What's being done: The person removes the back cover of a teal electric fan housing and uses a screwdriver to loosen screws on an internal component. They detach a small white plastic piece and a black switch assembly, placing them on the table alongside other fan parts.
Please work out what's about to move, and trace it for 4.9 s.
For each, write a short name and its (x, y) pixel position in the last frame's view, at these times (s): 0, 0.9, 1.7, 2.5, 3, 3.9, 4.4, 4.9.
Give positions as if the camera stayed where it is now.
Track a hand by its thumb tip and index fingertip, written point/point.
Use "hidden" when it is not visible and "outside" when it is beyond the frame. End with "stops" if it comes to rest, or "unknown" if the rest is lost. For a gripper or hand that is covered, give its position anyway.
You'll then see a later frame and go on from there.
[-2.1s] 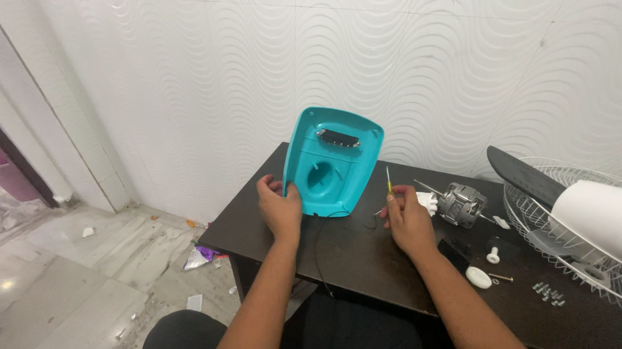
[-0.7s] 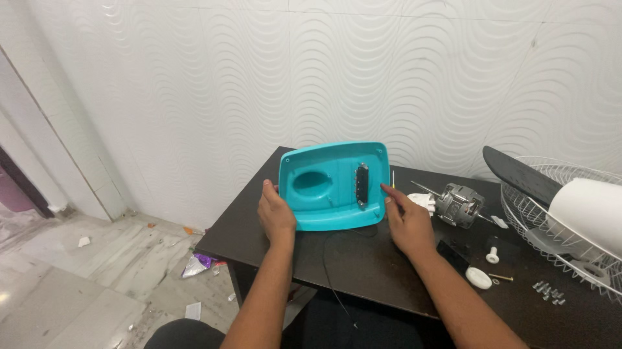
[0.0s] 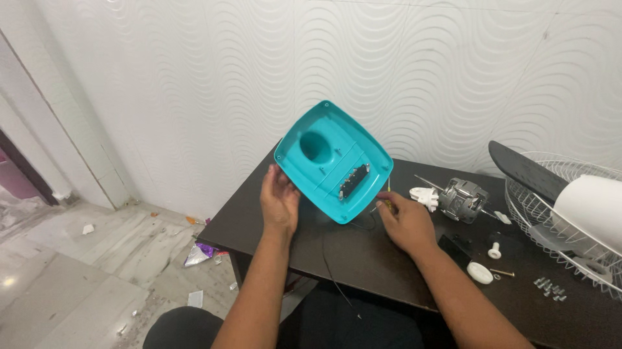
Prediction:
teal plastic fan base: (333, 162) (316, 159) (327, 159) (329, 157) (328, 154) (330, 154) stops
yellow screwdriver: (389, 194) (363, 199) (347, 206) (347, 208) (343, 206) (344, 205) (350, 206) (350, 205)
small silver screw: (357, 142) (357, 142) (319, 192) stops
left hand: (268, 158)/(284, 154) (304, 182)/(294, 174) (307, 177)/(297, 159) (308, 183)/(300, 161) (302, 197)/(300, 160) (307, 194)/(303, 161) (323, 194)/(311, 164) (324, 196)/(310, 163)
right hand: (379, 204)/(380, 195) (361, 202)/(367, 190) (339, 204)/(345, 198) (339, 204)/(343, 198) (338, 209)/(339, 200) (338, 204)/(342, 201) stops

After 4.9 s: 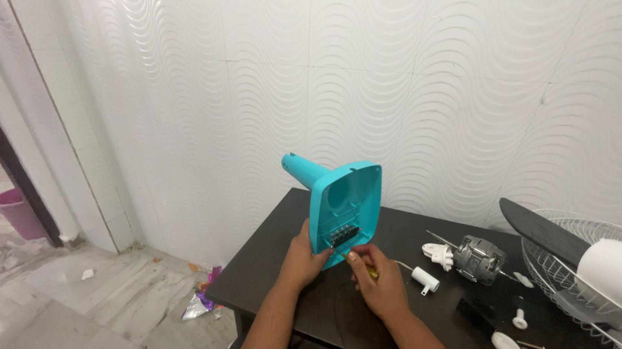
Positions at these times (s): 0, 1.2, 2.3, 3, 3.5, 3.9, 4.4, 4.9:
teal plastic fan base: (344, 210) (341, 207) (339, 204) (346, 207) (361, 209) (364, 209) (362, 209) (367, 207)
yellow screwdriver: (360, 263) (355, 261) (356, 258) (351, 262) (352, 282) stops
small silver screw: (331, 246) (329, 245) (327, 242) (337, 248) (344, 252) stops
left hand: (333, 251)/(319, 217) (330, 249)/(317, 217) (328, 247)/(314, 217) (334, 249)/(320, 223) (346, 254)/(333, 231) (345, 257)/(334, 234) (346, 259)/(334, 234) (348, 255)/(337, 228)

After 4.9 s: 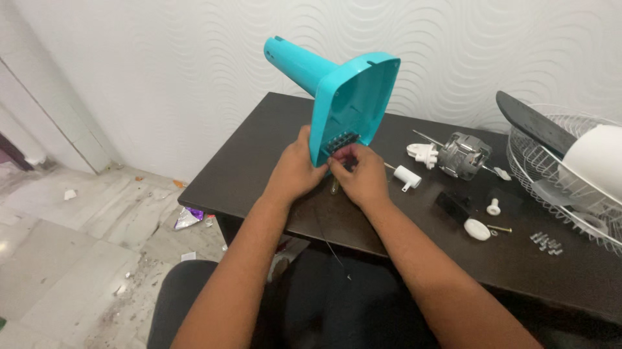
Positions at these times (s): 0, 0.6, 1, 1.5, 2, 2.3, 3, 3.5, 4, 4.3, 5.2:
teal plastic fan base: (350, 105) (347, 103) (345, 103) (348, 105) (346, 106) (345, 106) (340, 113) (339, 112) (339, 112) (337, 113) (327, 114)
left hand: (330, 158)/(317, 130) (328, 159)/(314, 134) (329, 157)/(311, 133) (327, 158)/(312, 136) (328, 161)/(312, 135) (327, 161)/(311, 135) (322, 162)/(306, 133) (323, 163)/(307, 135) (324, 161)/(308, 135) (324, 161)/(306, 134) (321, 161)/(298, 131)
right hand: (330, 159)/(337, 156) (330, 161)/(337, 161) (330, 158)/(337, 159) (329, 160)/(337, 163) (329, 161)/(336, 160) (331, 162)/(336, 161) (369, 148)/(363, 146) (340, 166)/(341, 160) (339, 168)/(340, 162) (337, 169)/(341, 165) (390, 191)/(396, 176)

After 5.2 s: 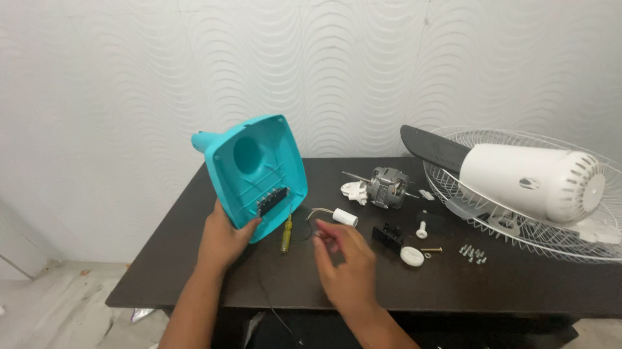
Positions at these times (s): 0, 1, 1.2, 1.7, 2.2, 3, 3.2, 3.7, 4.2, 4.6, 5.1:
teal plastic fan base: (257, 174) (246, 170) (246, 170) (247, 171) (247, 172) (247, 176) (244, 177) (247, 178) (248, 181) stops
yellow screwdriver: (288, 229) (288, 229) (288, 229) (288, 229) (288, 229) (282, 227) (285, 227) (295, 206) stops
left hand: (258, 220)/(231, 194) (254, 217)/(225, 194) (254, 216)/(227, 192) (255, 216)/(227, 193) (254, 218)/(227, 194) (249, 218)/(224, 190) (245, 217)/(218, 191) (242, 218)/(215, 185) (242, 220)/(219, 191) (241, 219)/(219, 192) (238, 230)/(229, 197)
right hand: (319, 241)/(321, 227) (479, 275)/(483, 262) (487, 280)/(492, 270) (484, 286)/(485, 276) (489, 285)/(490, 277) (269, 238)/(288, 219) (278, 237)/(289, 224) (300, 210)/(303, 209) stops

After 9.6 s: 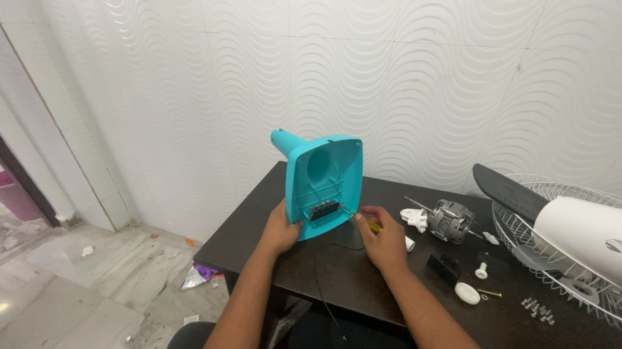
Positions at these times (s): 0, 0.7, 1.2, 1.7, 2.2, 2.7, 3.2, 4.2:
teal plastic fan base: (324, 184) (322, 186) (322, 185) (324, 185) (329, 187) (337, 191) stops
yellow screwdriver: (363, 219) (361, 220) (367, 223) (337, 239) (339, 253) stops
small silver screw: (342, 206) (342, 208) (342, 207) (344, 209) (344, 209) (352, 217) stops
left hand: (300, 223)/(300, 194) (299, 224)/(299, 195) (300, 222)/(298, 193) (299, 222)/(298, 196) (304, 226)/(303, 199) (310, 230)/(308, 210) stops
right hand: (358, 217)/(362, 214) (357, 222)/(358, 214) (363, 219)/(363, 216) (339, 245)/(342, 235) (356, 223)/(358, 220) stops

